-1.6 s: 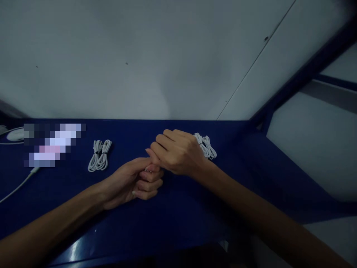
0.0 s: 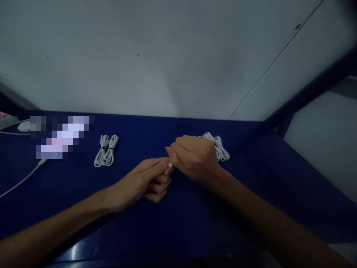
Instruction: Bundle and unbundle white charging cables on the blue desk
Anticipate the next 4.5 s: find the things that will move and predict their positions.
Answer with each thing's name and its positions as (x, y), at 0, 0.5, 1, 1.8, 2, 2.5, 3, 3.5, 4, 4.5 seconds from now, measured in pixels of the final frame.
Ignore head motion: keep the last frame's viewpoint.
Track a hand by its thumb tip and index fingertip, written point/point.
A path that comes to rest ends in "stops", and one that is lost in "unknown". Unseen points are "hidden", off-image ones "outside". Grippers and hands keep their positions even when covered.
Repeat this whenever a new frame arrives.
coiled white charging cable: (170, 165) (168, 162) (168, 166) (163, 160) (170, 164) (172, 166) (172, 161) (155, 144) (153, 144) (161, 148)
left hand: (174, 158)/(162, 178) (170, 165)/(167, 177) (169, 158)/(163, 180) (168, 159)/(166, 174) (171, 160)/(169, 178) (174, 159)/(164, 178) (173, 166)/(169, 178) (160, 143)/(153, 159) (161, 141)/(153, 156) (163, 146)/(162, 166)
right hand: (166, 148)/(176, 159) (165, 145)/(177, 162) (164, 149)/(174, 160) (162, 148)/(172, 158) (166, 147)/(176, 160) (166, 147)/(176, 162) (166, 145)/(181, 165) (182, 156)/(178, 153) (166, 155)/(167, 157) (161, 150)/(179, 147)

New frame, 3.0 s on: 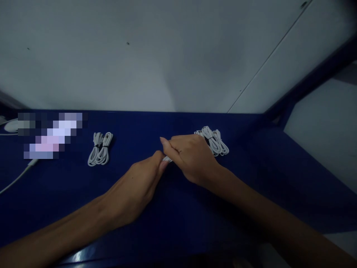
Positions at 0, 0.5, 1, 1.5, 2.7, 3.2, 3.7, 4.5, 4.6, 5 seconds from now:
coiled white charging cable: (167, 159) (149, 141) (146, 140) (154, 145) (156, 152) (149, 149) (144, 166) (164, 147) stops
left hand: (168, 164)/(165, 176) (154, 139)/(147, 156) (154, 137)/(147, 153) (157, 143)/(157, 164) (158, 145)/(142, 166) (153, 144)/(134, 166) (152, 159)/(124, 183) (164, 147)/(166, 147) (164, 147)/(163, 146) (159, 151)/(163, 146)
right hand: (160, 141)/(177, 162) (178, 152)/(175, 150) (160, 152)/(161, 155) (153, 147)/(174, 143) (165, 146)/(169, 148) (153, 147)/(160, 146) (152, 164)/(159, 158) (164, 140)/(164, 144) (164, 141)/(165, 144) (159, 140)/(163, 147)

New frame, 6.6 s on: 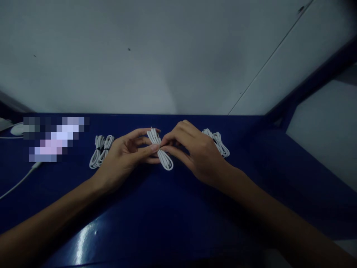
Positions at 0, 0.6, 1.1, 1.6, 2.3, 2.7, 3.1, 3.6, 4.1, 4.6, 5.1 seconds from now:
coiled white charging cable: (160, 148) (159, 145) (158, 153) (155, 140) (159, 150) (155, 141) (158, 143) (159, 146) stops
left hand: (161, 145)/(162, 133) (161, 150)/(155, 129) (151, 161)/(163, 147) (158, 142)/(149, 115) (151, 158)/(167, 144) (157, 148)/(152, 119) (159, 143)/(154, 119) (160, 146)/(159, 131) (158, 142)/(161, 133) (158, 141)/(164, 134) (161, 143)/(164, 133)
right hand: (163, 147)/(161, 147) (164, 141)/(165, 149) (155, 145)/(158, 152) (167, 143)/(161, 144) (161, 148)/(165, 153) (161, 146)/(161, 142) (169, 140)/(165, 146) (160, 146)/(163, 152) (165, 141)/(164, 141) (169, 141)/(164, 144) (165, 143)/(163, 146)

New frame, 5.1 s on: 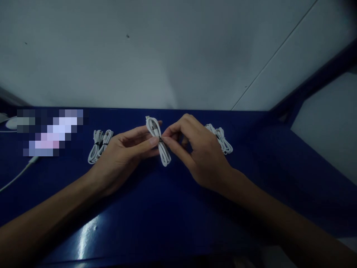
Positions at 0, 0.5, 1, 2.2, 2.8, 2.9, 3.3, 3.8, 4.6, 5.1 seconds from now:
coiled white charging cable: (159, 141) (158, 140) (158, 140) (190, 124) (225, 135) (222, 138) stops
coiled white charging cable: (95, 146) (95, 146) (95, 146) (95, 146) (95, 146) (95, 146) (95, 146) (94, 145) (169, 147) (169, 150)
left hand: (160, 138)/(165, 126) (161, 143)/(159, 126) (162, 145)/(155, 118) (154, 141)/(163, 128) (164, 163)/(167, 138) (162, 164)/(165, 136) (95, 128)/(89, 138) (98, 141)/(90, 136) (164, 141)/(172, 142) (165, 146)/(176, 151)
right hand: (165, 137)/(163, 141) (163, 141)/(166, 146) (157, 144)/(164, 151) (181, 116)/(176, 126) (220, 131)/(224, 136) (220, 130)/(222, 134) (228, 124)/(226, 129) (162, 154)/(165, 158) (172, 131)/(165, 136) (171, 134)/(159, 132)

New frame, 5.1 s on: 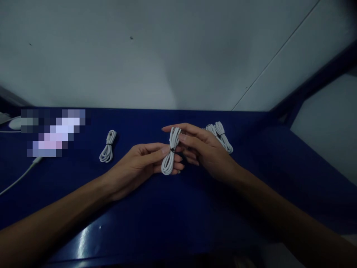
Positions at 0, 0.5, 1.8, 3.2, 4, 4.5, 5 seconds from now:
coiled white charging cable: (171, 150) (164, 140) (168, 142) (166, 142) (163, 147) stops
left hand: (170, 146)/(182, 150) (164, 140)/(170, 137) (170, 152)/(167, 143) (168, 144)/(173, 136) (168, 149)/(170, 148) (166, 148)/(168, 147) (167, 153)/(168, 148)
right hand: (176, 134)/(164, 132) (170, 148)/(170, 144) (175, 147)/(176, 155) (169, 149)/(171, 149) (168, 153)/(174, 154) (171, 151)/(171, 152) (168, 153)/(169, 160)

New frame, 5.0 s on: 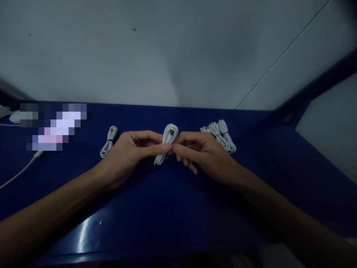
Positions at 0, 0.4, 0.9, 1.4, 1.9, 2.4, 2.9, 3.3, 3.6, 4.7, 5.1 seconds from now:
left hand: (169, 149)/(170, 145) (171, 143)/(173, 148) (169, 144)/(169, 145) (168, 140)/(171, 148) (169, 142)/(168, 145) (171, 144)/(168, 147) (169, 137)/(168, 152) (168, 140)/(167, 146) (170, 144)/(168, 145) (171, 142)/(172, 146) (168, 140)/(170, 146)
right hand: (170, 150)/(171, 157) (180, 145)/(174, 150) (175, 148)/(174, 155) (184, 145)/(177, 156) (174, 149)/(173, 151) (174, 149)/(173, 153) (174, 154)/(172, 162) (173, 145)/(175, 147) (170, 148)/(171, 150) (177, 141)/(175, 145) (178, 140)/(175, 145)

